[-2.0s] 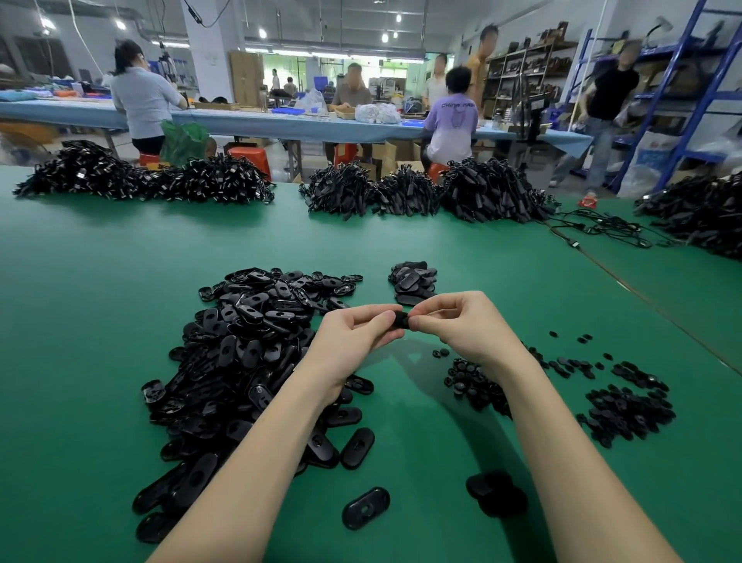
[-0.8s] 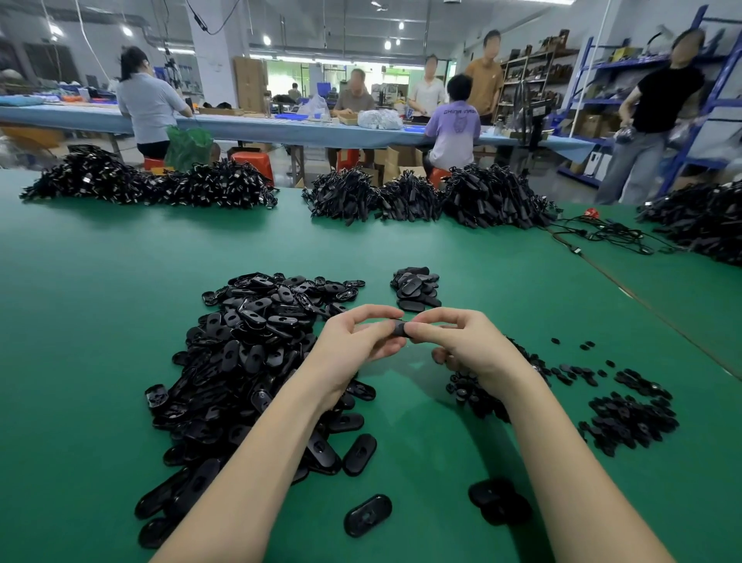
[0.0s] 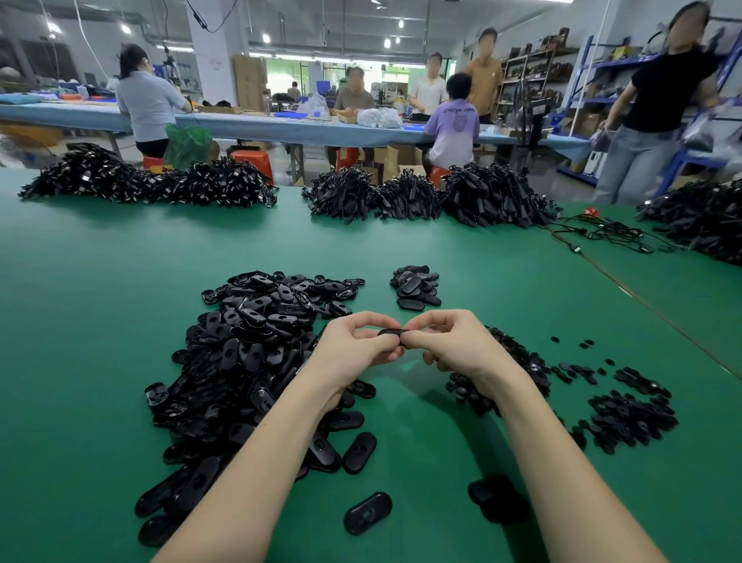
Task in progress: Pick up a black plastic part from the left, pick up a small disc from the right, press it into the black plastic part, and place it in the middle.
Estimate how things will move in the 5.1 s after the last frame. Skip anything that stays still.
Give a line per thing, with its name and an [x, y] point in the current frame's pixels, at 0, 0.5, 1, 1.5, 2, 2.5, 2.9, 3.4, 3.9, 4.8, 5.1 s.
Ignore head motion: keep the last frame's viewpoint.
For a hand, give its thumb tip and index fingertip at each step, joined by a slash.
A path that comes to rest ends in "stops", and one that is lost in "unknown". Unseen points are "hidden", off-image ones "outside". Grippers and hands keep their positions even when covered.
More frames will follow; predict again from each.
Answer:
black oval plastic part: [392, 332] [394, 336] [401, 333] [408, 286] [412, 274] hidden hidden hidden hidden hidden hidden
left hand: [396, 344]/[399, 332] [395, 347]/[400, 336] [399, 343]/[404, 328] [417, 286]/[408, 287] [411, 271]/[403, 267] [406, 334]/[401, 331] [363, 348]/[358, 328] [350, 334]/[358, 327] [398, 324]/[391, 323] [397, 336]/[394, 331] [396, 342]/[400, 322]
right hand: [402, 338]/[404, 337] [401, 340]/[407, 339] [410, 329]/[414, 323] [423, 332]/[425, 334] [425, 337]/[427, 342] [415, 339]/[417, 343] [405, 346]/[405, 351] [404, 351]/[405, 358] [446, 333]/[443, 337] [421, 326]/[423, 325] [407, 330]/[411, 323]

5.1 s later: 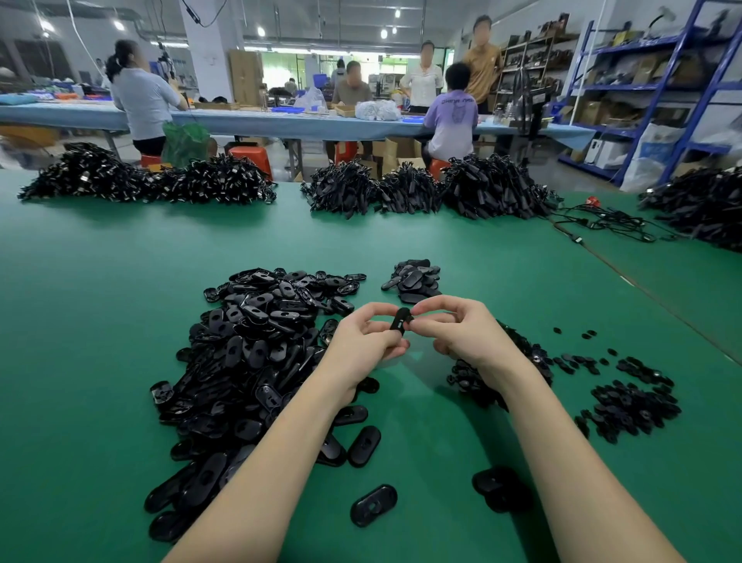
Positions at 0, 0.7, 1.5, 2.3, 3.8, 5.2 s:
black oval plastic part: [401, 320] [402, 322] [406, 325] [401, 326] [399, 330] [408, 282]
left hand: [399, 336]/[402, 316] [394, 318]/[397, 309] [404, 325]/[408, 315] [402, 333]/[394, 321] [401, 340]/[401, 330] [406, 291]/[401, 285]
right hand: [409, 324]/[413, 317] [408, 326]/[411, 320] [408, 328]/[414, 327] [404, 329]/[410, 327] [404, 336]/[413, 333] [429, 303]/[433, 301]

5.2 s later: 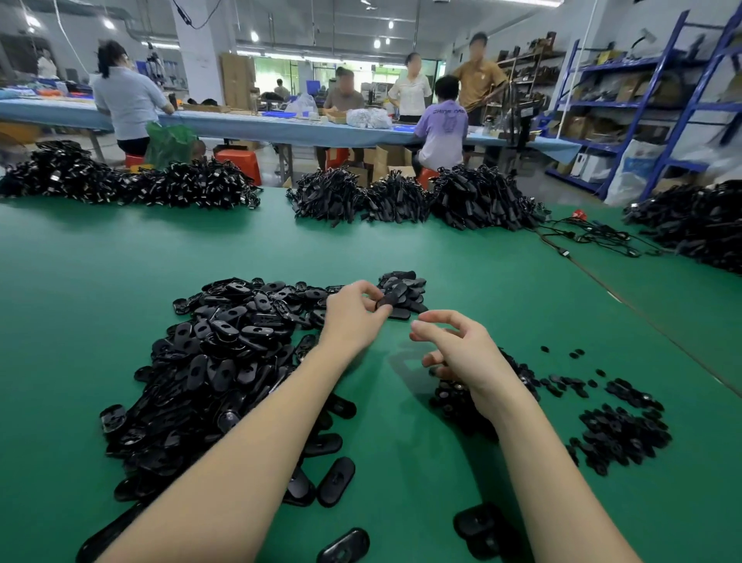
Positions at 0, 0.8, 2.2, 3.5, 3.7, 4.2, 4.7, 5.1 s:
black oval plastic part: hidden hidden [386, 351] [384, 335] [384, 334] [384, 336] [383, 334] [381, 342]
left hand: [390, 306]/[384, 299] [353, 344]/[365, 332] [378, 342]/[377, 343] [381, 339]/[372, 327] [383, 342]/[374, 328] [386, 344]/[376, 336] [387, 341]/[374, 335] [382, 352]/[381, 339]
right hand: [413, 320]/[417, 317] [400, 341]/[400, 342] [441, 366]/[433, 362] [396, 333]/[399, 332] [396, 332]/[398, 331] [393, 334]/[394, 332] [391, 332]/[399, 329] [386, 349]/[391, 345]

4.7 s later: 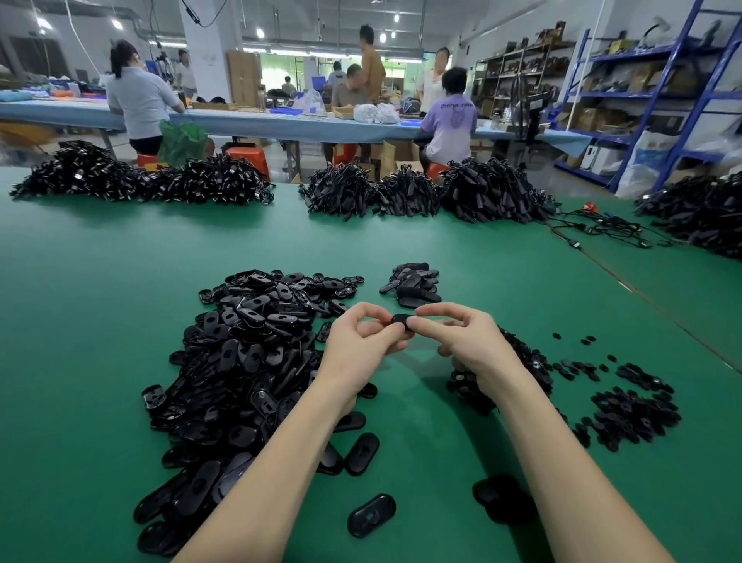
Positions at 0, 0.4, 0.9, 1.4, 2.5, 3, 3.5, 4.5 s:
black oval plastic part: [401, 320] [399, 328] [398, 333] [401, 333] [413, 270] [415, 270] hidden hidden
left hand: [405, 327]/[392, 321] [400, 337]/[398, 325] [400, 344]/[398, 333] [401, 342]/[400, 333] [412, 269]/[406, 265] [414, 272]/[409, 270] [394, 342]/[384, 323] [361, 336]/[376, 324]
right hand: [409, 318]/[416, 316] [404, 334]/[409, 331] [404, 337]/[413, 336] [407, 339]/[416, 337] [441, 322]/[438, 326] [440, 326]/[438, 331] [428, 337]/[425, 341] [472, 354]/[457, 345]

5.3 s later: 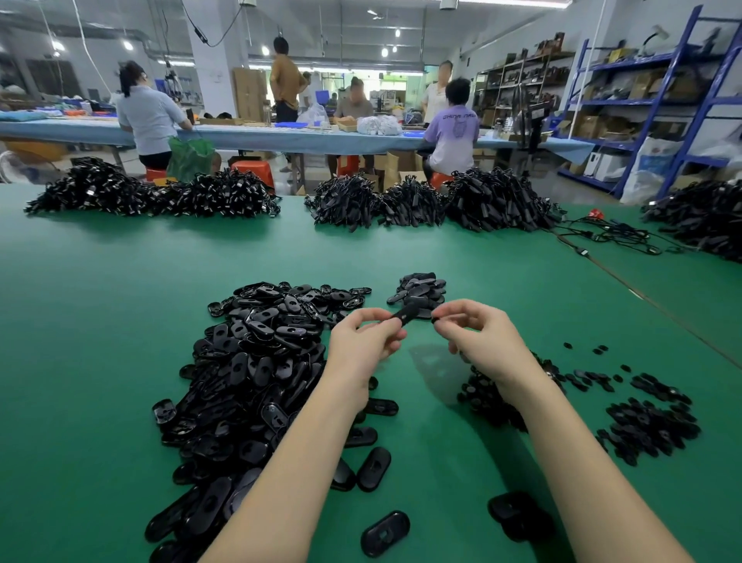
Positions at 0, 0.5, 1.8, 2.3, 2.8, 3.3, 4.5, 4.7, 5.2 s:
black oval plastic part: [407, 312] [411, 310] [415, 310] [419, 310] [413, 318] [406, 325] [406, 334] [414, 337] [416, 286]
left hand: [398, 323]/[392, 317] [406, 322]/[404, 315] [401, 308]/[404, 302] [408, 312]/[410, 304] [402, 314]/[404, 309] [410, 333]/[404, 320] [407, 342]/[404, 329] [412, 347]/[410, 334] [418, 284]/[412, 282]
right hand: [436, 325]/[432, 319] [425, 315]/[423, 306] [415, 320]/[418, 321] [418, 318]/[421, 321] [411, 317]/[419, 317] [411, 329]/[422, 328] [413, 339]/[419, 339] [421, 337]/[424, 331] [444, 332]/[444, 333]

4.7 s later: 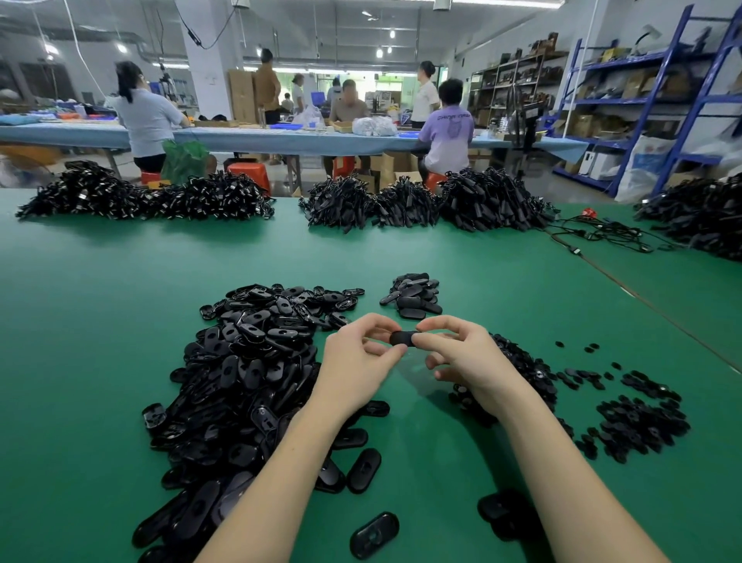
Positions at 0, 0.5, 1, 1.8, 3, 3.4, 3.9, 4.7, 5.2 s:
black oval plastic part: [405, 338] [408, 286] [415, 281] hidden hidden hidden hidden hidden hidden
black oval plastic part: hidden hidden hidden hidden [409, 348] [412, 337] [409, 333] stops
small black disc: hidden hidden hidden hidden hidden hidden [431, 333] [423, 331] [415, 327]
left hand: [403, 348]/[401, 335] [410, 285]/[404, 283] [421, 276]/[404, 274] [361, 375]/[378, 366] [406, 334]/[418, 329] [397, 337]/[415, 331] [403, 347]/[399, 326] [410, 340]/[409, 321] [413, 339]/[406, 321]
right hand: [411, 337]/[415, 332] [435, 332]/[435, 333] [439, 326]/[437, 330] [417, 341]/[418, 345] [447, 398]/[444, 388] [444, 384]/[448, 384] [430, 332]/[434, 332] [424, 331]/[427, 323] [421, 327]/[420, 324]

